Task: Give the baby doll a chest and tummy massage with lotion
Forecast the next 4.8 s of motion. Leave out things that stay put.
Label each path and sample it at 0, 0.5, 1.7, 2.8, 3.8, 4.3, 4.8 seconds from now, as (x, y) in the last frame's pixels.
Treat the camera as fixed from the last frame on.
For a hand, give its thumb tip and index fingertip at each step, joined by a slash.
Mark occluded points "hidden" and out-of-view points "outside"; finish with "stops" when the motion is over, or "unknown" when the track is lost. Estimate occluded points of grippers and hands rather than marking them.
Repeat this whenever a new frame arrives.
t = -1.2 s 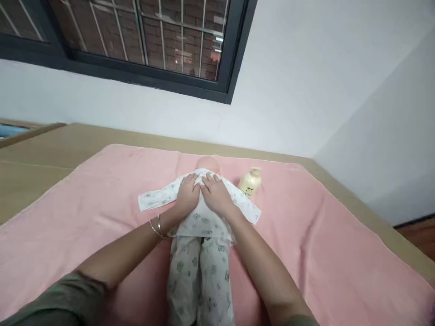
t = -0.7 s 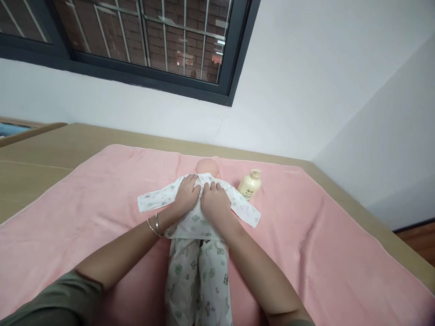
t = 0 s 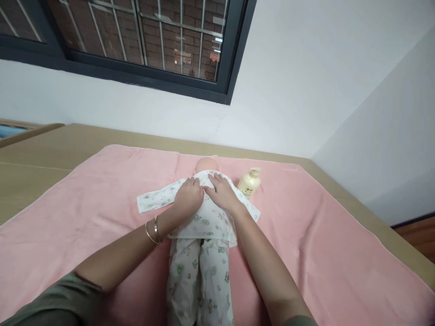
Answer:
right hand: (204, 186)/(208, 174) (203, 189)/(205, 184) (203, 190)/(206, 181) (212, 180)/(208, 178) (207, 186)/(208, 182) (210, 183)/(211, 176) (213, 183)/(213, 176)

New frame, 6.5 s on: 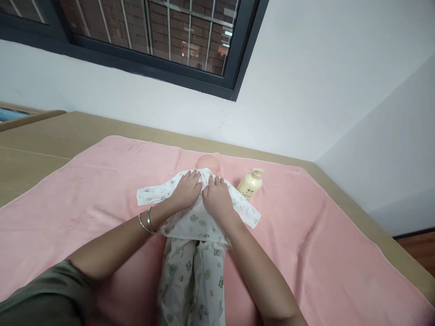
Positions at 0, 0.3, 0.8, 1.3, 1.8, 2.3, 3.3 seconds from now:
right hand: (206, 186)/(210, 175) (208, 183)/(211, 173) (209, 182)/(208, 173) (210, 181)/(211, 169) (207, 182)/(206, 172) (254, 169)/(260, 158) (249, 162)/(248, 173)

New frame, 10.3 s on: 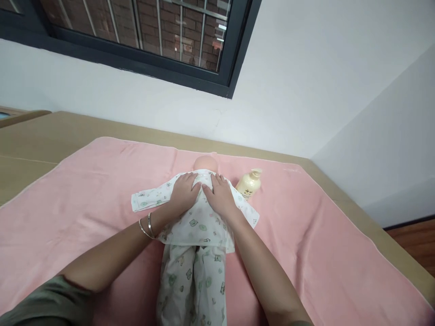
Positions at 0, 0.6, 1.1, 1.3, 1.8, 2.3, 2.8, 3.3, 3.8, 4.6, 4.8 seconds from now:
left hand: (197, 181)/(198, 175) (199, 187)/(199, 183) (200, 182)/(198, 175) (201, 188)/(201, 180) (200, 183)/(198, 181) (198, 184)/(198, 182) (200, 190)/(199, 179) (198, 184)/(196, 176) (199, 185)/(197, 176) (201, 190)/(201, 179) (197, 182)/(199, 179)
right hand: (203, 184)/(211, 174) (209, 180)/(212, 173) (209, 183)/(207, 182) (210, 180)/(215, 173) (208, 185)/(211, 179) (208, 184)/(213, 177) (207, 181)/(211, 176) (208, 181)/(211, 177) (208, 182)/(211, 177) (208, 182)/(212, 174) (203, 187)/(208, 176)

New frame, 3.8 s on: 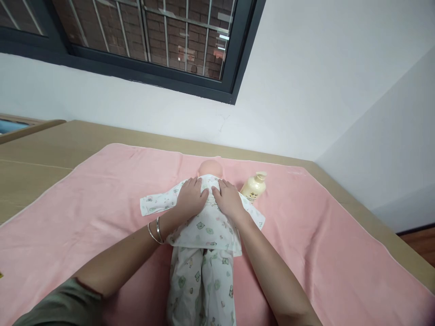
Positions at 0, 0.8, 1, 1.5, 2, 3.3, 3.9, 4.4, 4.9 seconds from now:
right hand: (214, 185)/(217, 181) (214, 185)/(218, 178) (209, 190)/(214, 180) (214, 188)/(218, 180) (214, 188)/(217, 183) (201, 198)/(201, 185) (252, 178)/(255, 166) (251, 181)/(252, 173) (258, 166)/(255, 179)

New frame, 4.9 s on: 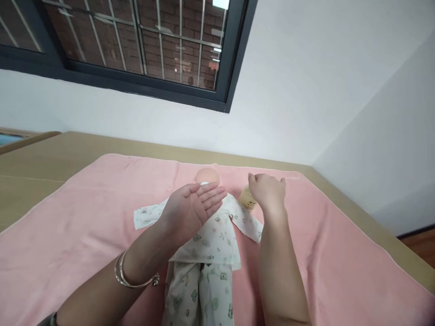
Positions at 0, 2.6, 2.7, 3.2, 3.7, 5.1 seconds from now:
right hand: (254, 173)/(251, 186) (169, 288)/(187, 215) (173, 272)/(186, 213) unknown

